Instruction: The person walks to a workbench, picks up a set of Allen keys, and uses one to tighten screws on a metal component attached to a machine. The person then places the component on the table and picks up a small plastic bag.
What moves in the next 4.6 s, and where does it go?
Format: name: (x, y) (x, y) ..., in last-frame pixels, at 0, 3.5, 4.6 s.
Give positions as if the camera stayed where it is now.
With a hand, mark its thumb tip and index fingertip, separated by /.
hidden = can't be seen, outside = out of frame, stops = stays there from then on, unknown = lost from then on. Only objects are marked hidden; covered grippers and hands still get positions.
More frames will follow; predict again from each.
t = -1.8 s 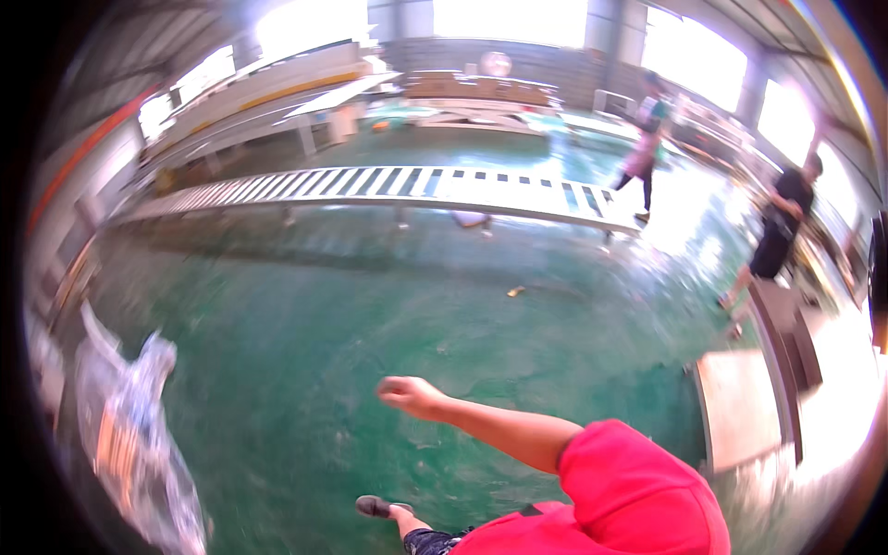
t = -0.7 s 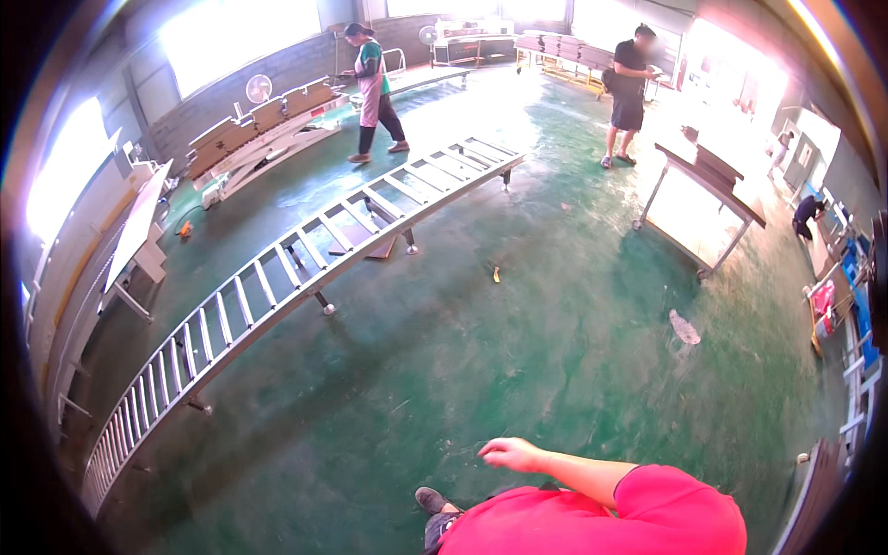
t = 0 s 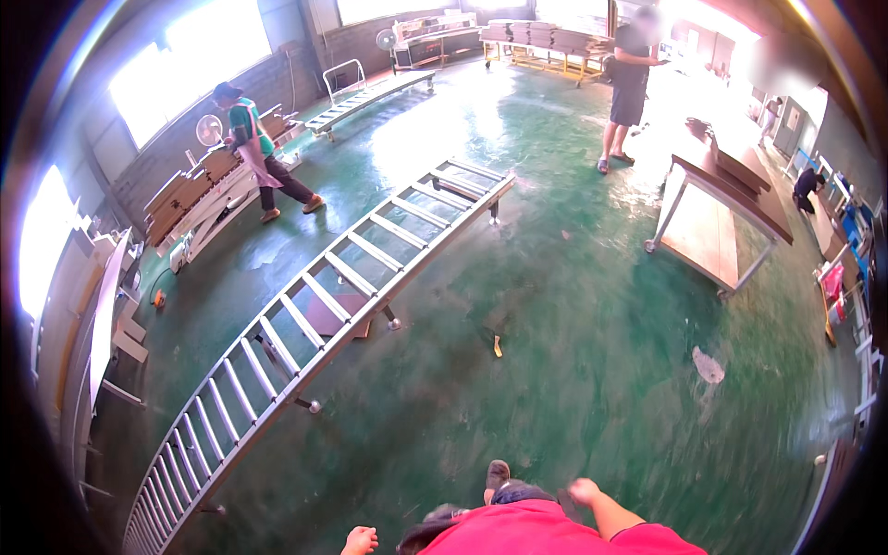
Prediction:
left hand: (379, 528)/(378, 530) (453, 51)/(453, 53) (453, 41)/(452, 43)
right hand: (575, 487)/(577, 492) (493, 57)/(493, 58) (469, 38)/(469, 39)

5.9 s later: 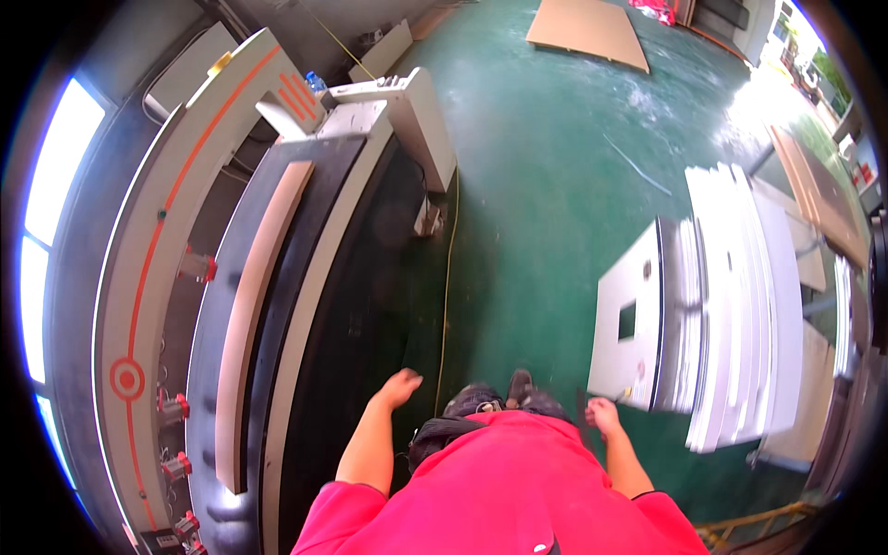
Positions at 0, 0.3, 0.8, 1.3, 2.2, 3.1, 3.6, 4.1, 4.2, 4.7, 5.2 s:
Allen key set in yellow holder: hidden hidden hidden hidden (377, 79) (366, 111) (378, 98) (375, 66) (380, 56) outside outside
left hand: (424, 380)/(420, 380) (384, 352)/(384, 362) (460, 86)/(458, 97) (469, 50)/(465, 60) (480, 51)/(481, 67) (508, 42)/(516, 45) (466, 51)/(472, 53) (403, 80)/(404, 84) (396, 70)/(394, 75) (484, 16)/(484, 20) (618, 15)/(617, 18)
right hand: (592, 409)/(588, 408) (617, 224)/(613, 224) (600, 172)/(600, 174) (521, 28)/(521, 31) (513, 52)/(516, 55) (374, 122)/(371, 126) (386, 106)/(390, 108) (387, 77)/(391, 78) (391, 66)/(396, 66) (474, 18)/(480, 22) (618, 13)/(622, 12)

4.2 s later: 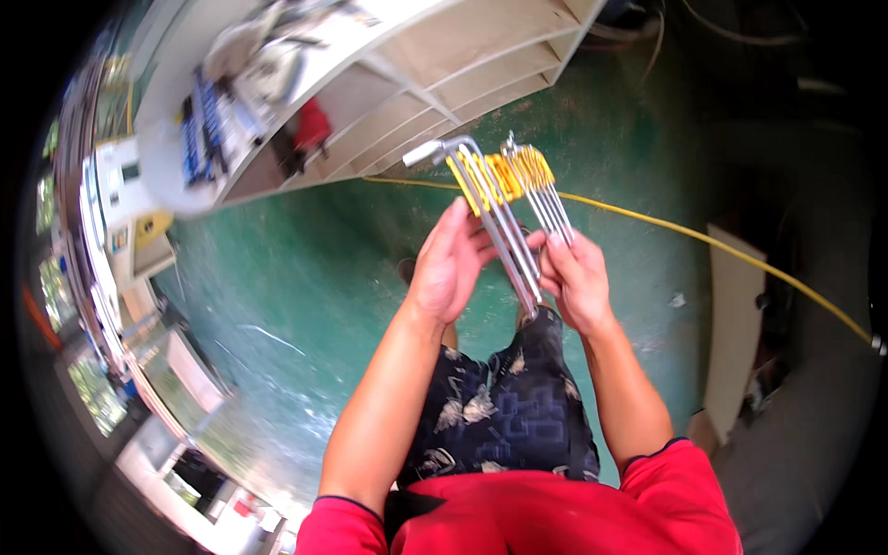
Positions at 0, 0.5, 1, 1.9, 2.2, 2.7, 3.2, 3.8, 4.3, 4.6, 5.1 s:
Allen key set in yellow holder: (505, 194) (212, 514) (210, 524) (219, 512) (216, 507) (202, 489) (185, 469) (163, 439) (149, 426) (141, 415) (131, 400)
left hand: (450, 205)/(488, 200) (224, 471)/(229, 460) (218, 497)/(220, 493) (225, 500)/(226, 498) (224, 497)/(225, 495) (207, 480)/(207, 479) (189, 462)/(190, 462) (164, 436)/(164, 435) (152, 421)/(152, 420) (143, 411)/(143, 410) (134, 397)/(134, 396)
right hand: (549, 236)/(528, 245) (271, 482)/(278, 473) (212, 498)/(208, 497) (223, 498)/(223, 496) (221, 496)/(221, 495) (204, 480)/(203, 480) (186, 463)/(186, 462) (163, 434)/(162, 435) (150, 420)/(150, 421) (142, 410)/(142, 410) (133, 396)/(132, 396)

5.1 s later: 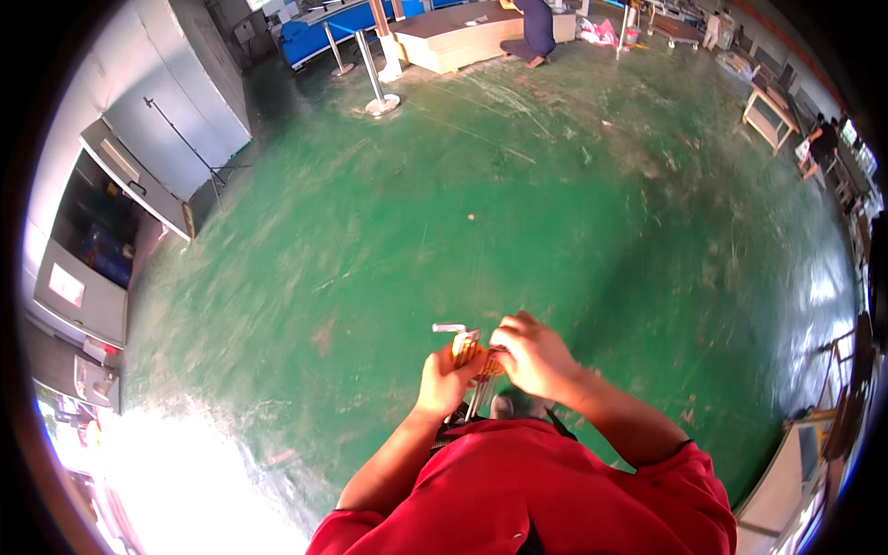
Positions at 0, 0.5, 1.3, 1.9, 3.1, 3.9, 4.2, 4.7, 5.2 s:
Allen key set in yellow holder: (476, 364) (446, 135) (427, 45) (428, 41) (434, 17) stops
single silver Allen key: hidden hidden (426, 15) (456, 15) (433, 5) (425, 2) stops
left hand: (483, 356)/(483, 352) (444, 113)/(445, 117) (423, 29)/(425, 32) (427, 32)/(427, 34) (425, 7)/(424, 11) outside stops
right hand: (502, 355)/(505, 347) (453, 109)/(452, 103) (431, 12)/(432, 12) (457, 13)/(457, 15) (434, 3)/(432, 4) (427, 2)/(428, 2) stops

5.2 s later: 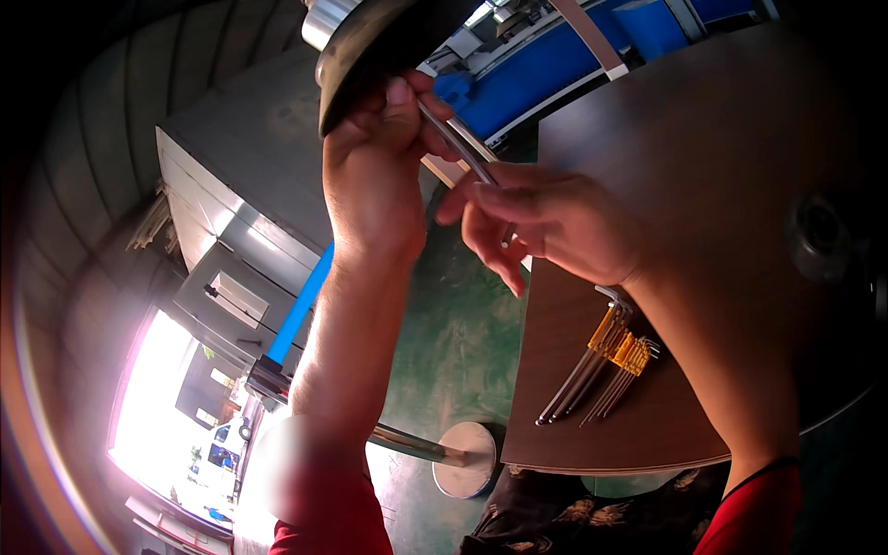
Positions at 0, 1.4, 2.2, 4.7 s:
single silver Allen key: (472, 161) (459, 150) (410, 86) (377, 82)
left hand: (397, 82)/(429, 85) (248, 98)/(310, 65) outside outside
right hand: (474, 210)/(450, 207) (465, 229)/(468, 231) (420, 112)/(439, 147) (431, 93)/(408, 93)

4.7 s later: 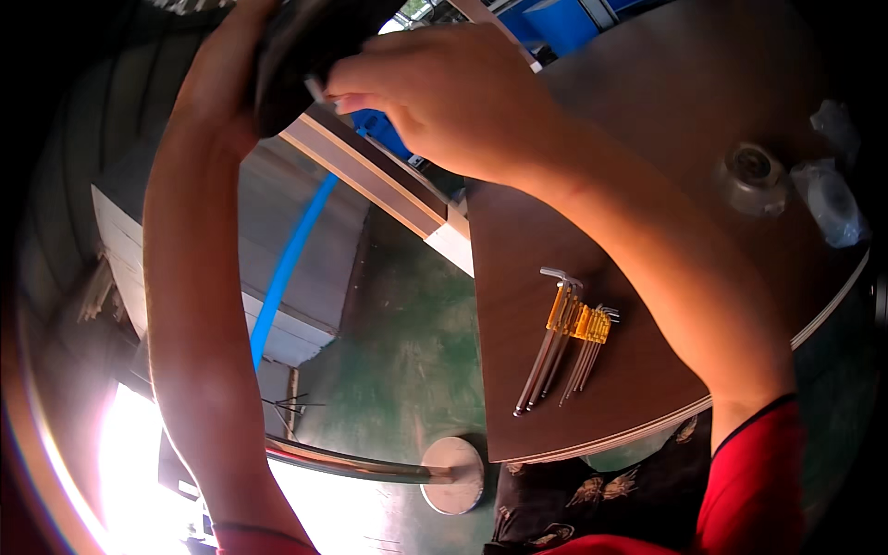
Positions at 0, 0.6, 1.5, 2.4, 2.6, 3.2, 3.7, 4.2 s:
single silver Allen key: (319, 92) (342, 69) hidden (348, 64) (343, 63) (386, 45) (394, 48) (402, 43)
right hand: (370, 97)/(348, 99) (402, 56)/(403, 66) (396, 43)/(414, 50) (371, 57)/(361, 62) (372, 51)/(355, 53) (396, 29)/(394, 24) (391, 10)/outside (409, 21)/outside

